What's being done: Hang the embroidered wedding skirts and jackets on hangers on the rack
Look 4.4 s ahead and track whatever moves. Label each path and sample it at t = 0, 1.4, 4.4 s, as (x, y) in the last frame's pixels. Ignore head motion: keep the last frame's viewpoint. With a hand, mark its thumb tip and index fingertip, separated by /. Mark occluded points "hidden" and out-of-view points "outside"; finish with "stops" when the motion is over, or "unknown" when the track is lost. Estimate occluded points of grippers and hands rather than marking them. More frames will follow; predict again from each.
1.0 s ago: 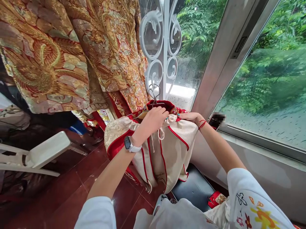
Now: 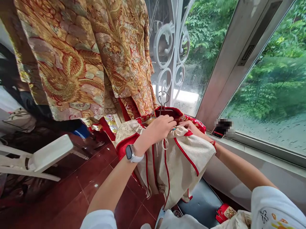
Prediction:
cream drawstring skirt with red piping: (168, 162) (182, 162) (173, 163)
gold-embroidered cream jacket with red trim: (237, 221) (237, 221) (128, 226)
left hand: (172, 127)/(172, 128) (176, 119)/(179, 120) (84, 219)/(89, 210)
right hand: (177, 134)/(180, 134) (220, 139)/(214, 136) (190, 180)/(188, 169)

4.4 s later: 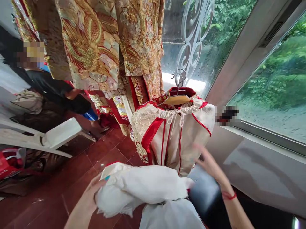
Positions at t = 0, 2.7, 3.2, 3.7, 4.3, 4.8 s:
gold-embroidered cream jacket with red trim: (141, 186) hidden hidden (164, 134) (164, 130) (169, 132)

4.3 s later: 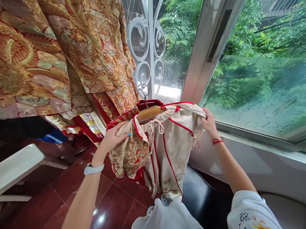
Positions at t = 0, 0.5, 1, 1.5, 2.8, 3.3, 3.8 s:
gold-embroidered cream jacket with red trim: (133, 148) (135, 149) (130, 142) (140, 141) (139, 142) (148, 144) (144, 141)
left hand: (131, 134)/(128, 122) (122, 133)/(120, 122) (126, 155)/(124, 149) (132, 158)/(130, 150) (120, 177)/(121, 169) (155, 172)/(153, 168) unknown
right hand: (201, 116)/(196, 112) (187, 141)/(182, 127) (185, 140)/(181, 132) (165, 160)/(160, 147) (184, 154)/(183, 157) (160, 166)/(159, 170) (180, 155)/(180, 155)

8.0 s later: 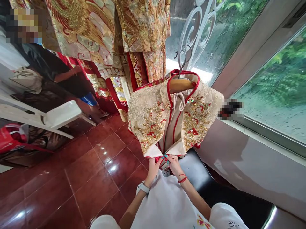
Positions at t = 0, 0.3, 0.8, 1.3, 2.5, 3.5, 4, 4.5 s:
gold-embroidered cream jacket with red trim: (164, 119) (165, 120) (167, 119) (169, 123) (173, 118) (174, 117) (172, 119) (170, 121)
left hand: (163, 158)/(158, 160) (165, 159)/(160, 160) (165, 156)/(163, 157) (164, 150)/(160, 154) (166, 156)/(165, 157) (143, 134)/(145, 134) unknown

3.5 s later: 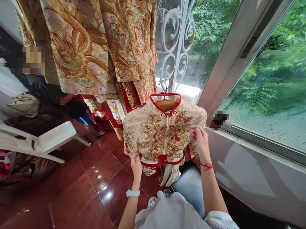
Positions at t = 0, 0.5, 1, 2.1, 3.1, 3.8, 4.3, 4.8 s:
gold-embroidered cream jacket with red trim: (165, 134) (165, 134) (164, 135) (163, 135) (164, 137) (165, 141) (163, 141) (174, 132)

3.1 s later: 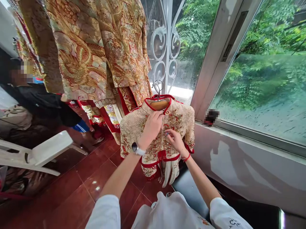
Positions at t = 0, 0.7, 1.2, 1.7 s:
gold-embroidered cream jacket with red trim: (160, 134) (161, 136) (159, 137) (169, 129)
left hand: (160, 121)/(165, 117) (162, 118)/(162, 119) (161, 123)/(164, 118) (133, 118)/(127, 110)
right hand: (168, 135)/(164, 134) (166, 126)/(163, 130) (163, 121)/(163, 126) (180, 157)/(182, 159)

